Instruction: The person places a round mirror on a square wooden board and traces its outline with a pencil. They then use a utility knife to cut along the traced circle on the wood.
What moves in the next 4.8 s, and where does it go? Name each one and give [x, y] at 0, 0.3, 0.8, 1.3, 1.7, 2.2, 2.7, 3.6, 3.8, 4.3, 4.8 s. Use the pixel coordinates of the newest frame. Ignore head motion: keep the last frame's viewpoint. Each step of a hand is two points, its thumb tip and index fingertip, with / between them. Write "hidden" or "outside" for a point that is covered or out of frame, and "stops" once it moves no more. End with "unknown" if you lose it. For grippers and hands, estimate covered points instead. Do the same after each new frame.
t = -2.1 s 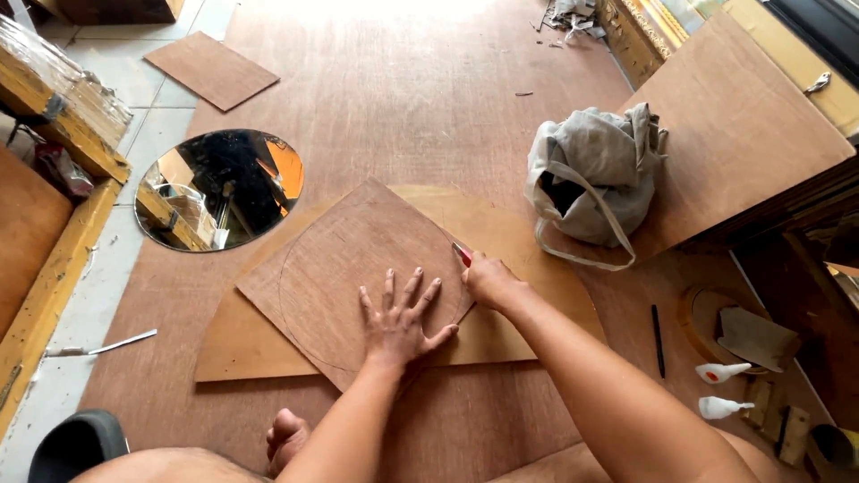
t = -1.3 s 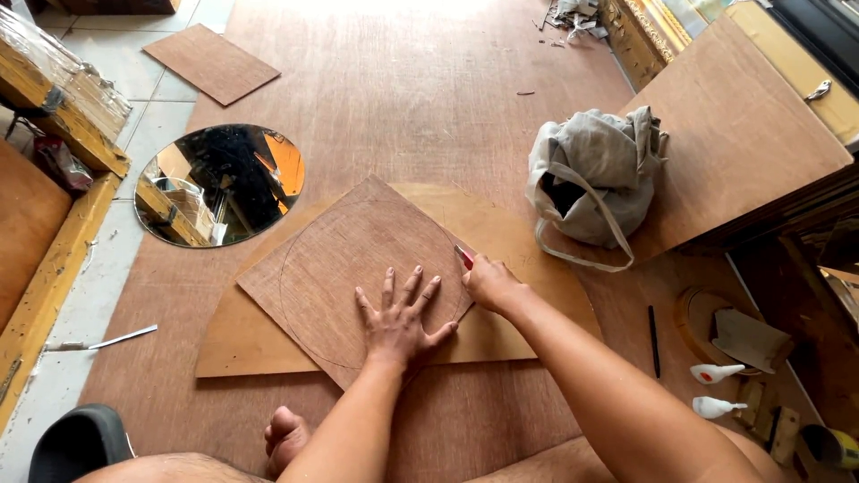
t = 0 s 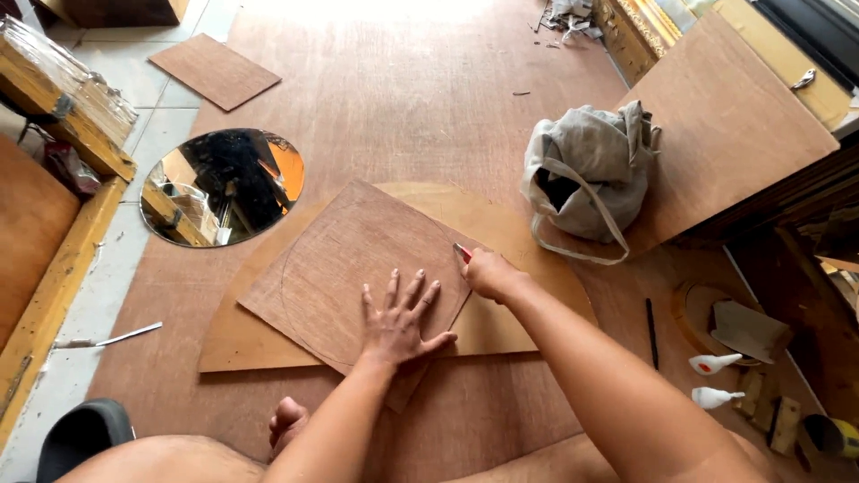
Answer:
red utility knife: [466, 255] [469, 257] [472, 267] [472, 271] [469, 265] [470, 269] [473, 275] [469, 263] [470, 262] [473, 270] [475, 277]
right hand: [466, 270]/[475, 272] [466, 273]/[476, 274] [468, 281]/[478, 284] [474, 287]/[481, 294] [472, 281]/[479, 283] [471, 286]/[479, 291] [473, 290]/[480, 296] [473, 278]/[480, 277] [465, 274]/[480, 281] [465, 279]/[481, 288] [470, 286]/[481, 296]

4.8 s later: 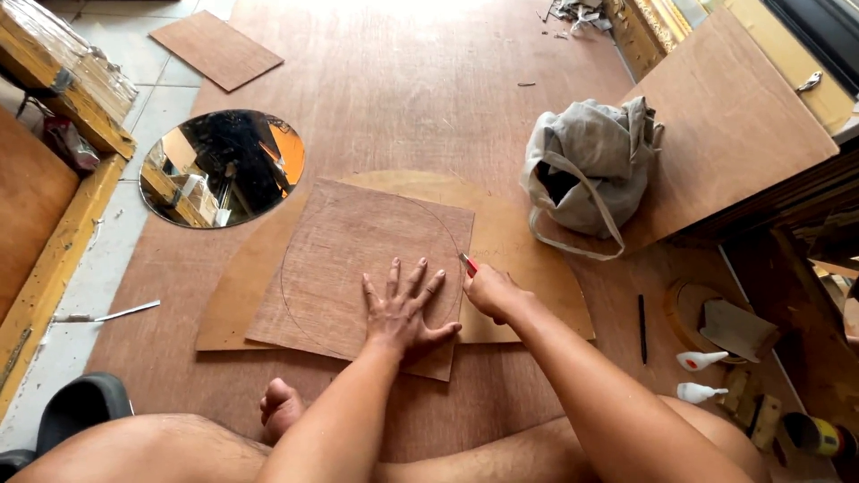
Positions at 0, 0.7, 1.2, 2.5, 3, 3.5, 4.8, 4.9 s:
red utility knife: [470, 268] [470, 272] [472, 287] [508, 289] [497, 268] [480, 241] [465, 237] [467, 241]
left hand: [456, 328]/[443, 274] [457, 329]/[443, 274] [456, 329]/[444, 275] [417, 353]/[432, 290] [445, 330]/[437, 270] [445, 330]/[443, 270] stops
right hand: [465, 278]/[475, 287] [466, 291]/[478, 292] [477, 293]/[483, 297] [499, 301]/[496, 309] [486, 276]/[487, 278] [473, 248]/[473, 253] [461, 253]/[472, 259] [464, 256]/[475, 262]

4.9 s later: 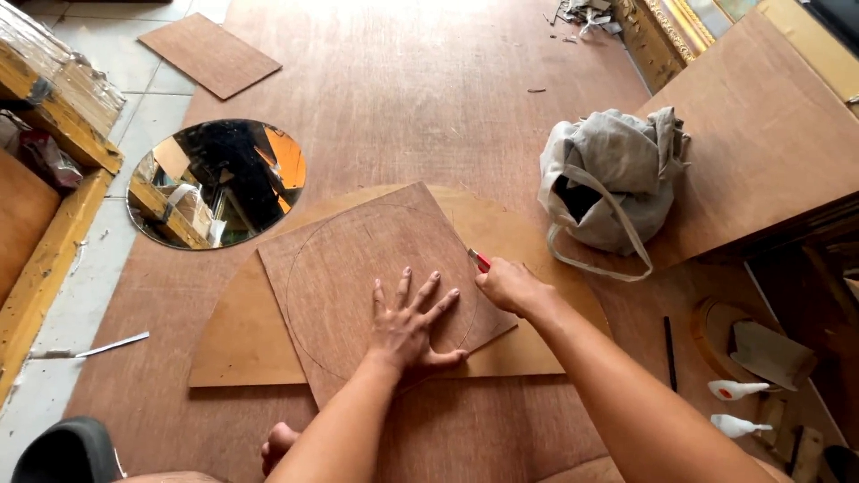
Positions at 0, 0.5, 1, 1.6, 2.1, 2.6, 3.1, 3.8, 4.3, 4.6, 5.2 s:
red utility knife: [482, 263] [486, 269] [487, 274] [484, 277] [484, 279] [486, 280] [478, 261] [483, 273] [481, 267] [485, 280] [486, 275]
left hand: [461, 357]/[457, 293] [462, 356]/[457, 292] [463, 357]/[457, 293] [468, 350]/[458, 289] [475, 349]/[457, 288] [478, 350]/[456, 284] [469, 344]/[456, 288] [468, 362]/[457, 295] [471, 361]/[455, 295] [470, 359]/[455, 294] [465, 326]/[457, 288]
right hand: [480, 281]/[491, 285] [484, 288]/[495, 291] [486, 294]/[495, 298] [489, 294]/[493, 295] [491, 295]/[498, 296] [497, 297]/[501, 296] [483, 278]/[489, 280] [490, 295]/[498, 288] [484, 283]/[492, 284] [486, 299]/[495, 302] [491, 293]/[497, 293]

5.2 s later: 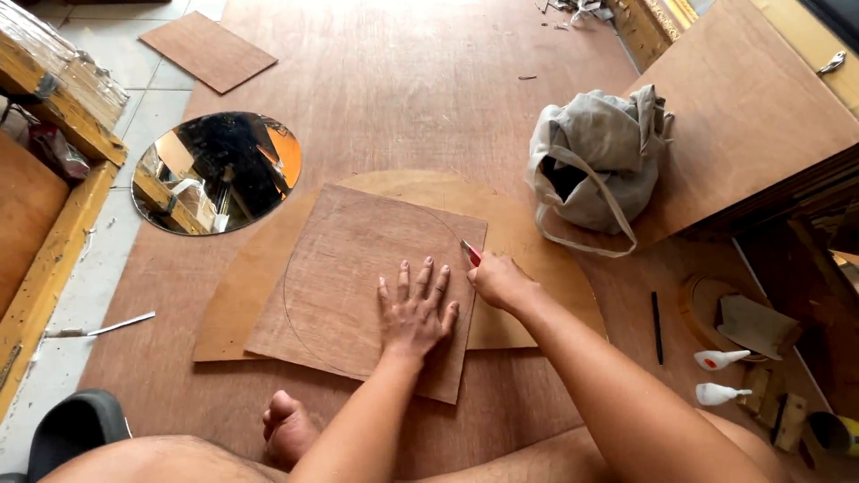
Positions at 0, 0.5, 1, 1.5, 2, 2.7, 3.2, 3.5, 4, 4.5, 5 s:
plywood board with traced circle: [376, 282] [376, 284] [375, 283] [376, 284] [377, 284] [391, 276] [405, 268] [405, 271] [379, 268] stops
red utility knife: [474, 255] [478, 272] [479, 293] [484, 313] [510, 312] [543, 267] [542, 248] [541, 247] [572, 257] [507, 258] [508, 260]
curved plywood offcut: hidden hidden hidden hidden hidden [497, 256] [520, 232] [523, 244] [568, 326] [573, 315] [573, 315]
left hand: [454, 306]/[447, 270] [454, 306]/[446, 270] [454, 305]/[446, 270] [455, 302]/[447, 268] [447, 315]/[449, 278] [457, 358]/[471, 289] [454, 345]/[489, 289] [447, 358]/[484, 299] [411, 359]/[444, 303] [428, 296]/[408, 255] [422, 282]/[403, 246]
right hand: [478, 272]/[485, 273] [472, 295]/[490, 296] [481, 308]/[482, 317] [483, 336]/[499, 333] [501, 330]/[503, 344] [522, 262]/[524, 265] [513, 251]/[524, 245] [511, 255]/[522, 255] [565, 275]/[567, 274] [494, 276]/[497, 270] [495, 273]/[498, 268]

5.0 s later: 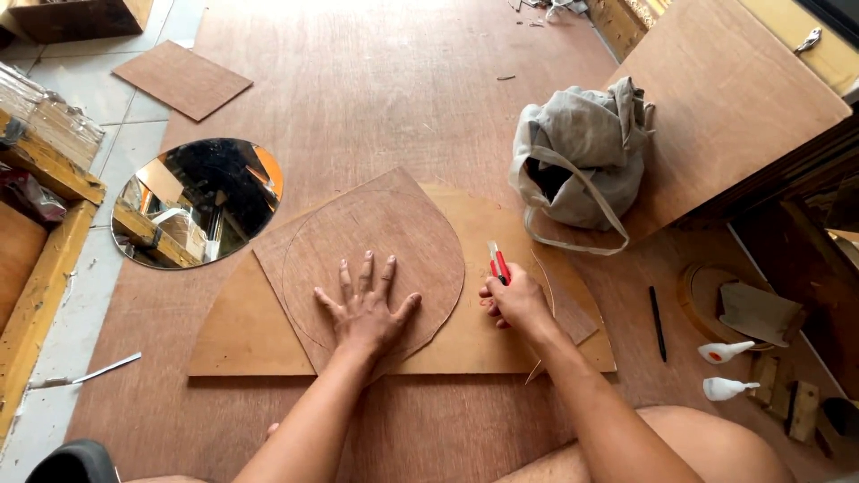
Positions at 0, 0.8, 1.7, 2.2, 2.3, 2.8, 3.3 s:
red utility knife: [501, 267] [485, 274] [476, 275] [477, 279] [477, 280] [479, 288] [515, 282]
left hand: [415, 296]/[393, 261] [450, 313]/[441, 277] [460, 315]/[450, 277] [460, 313]/[450, 276] [461, 314]/[451, 277] [460, 316]/[450, 279] [453, 326]/[449, 285]
right hand: [488, 281]/[492, 275] [482, 288]/[487, 296] [477, 292]/[484, 295] [479, 295]/[485, 297] [479, 295]/[485, 299] [481, 304]/[488, 308] [505, 295]/[505, 302]

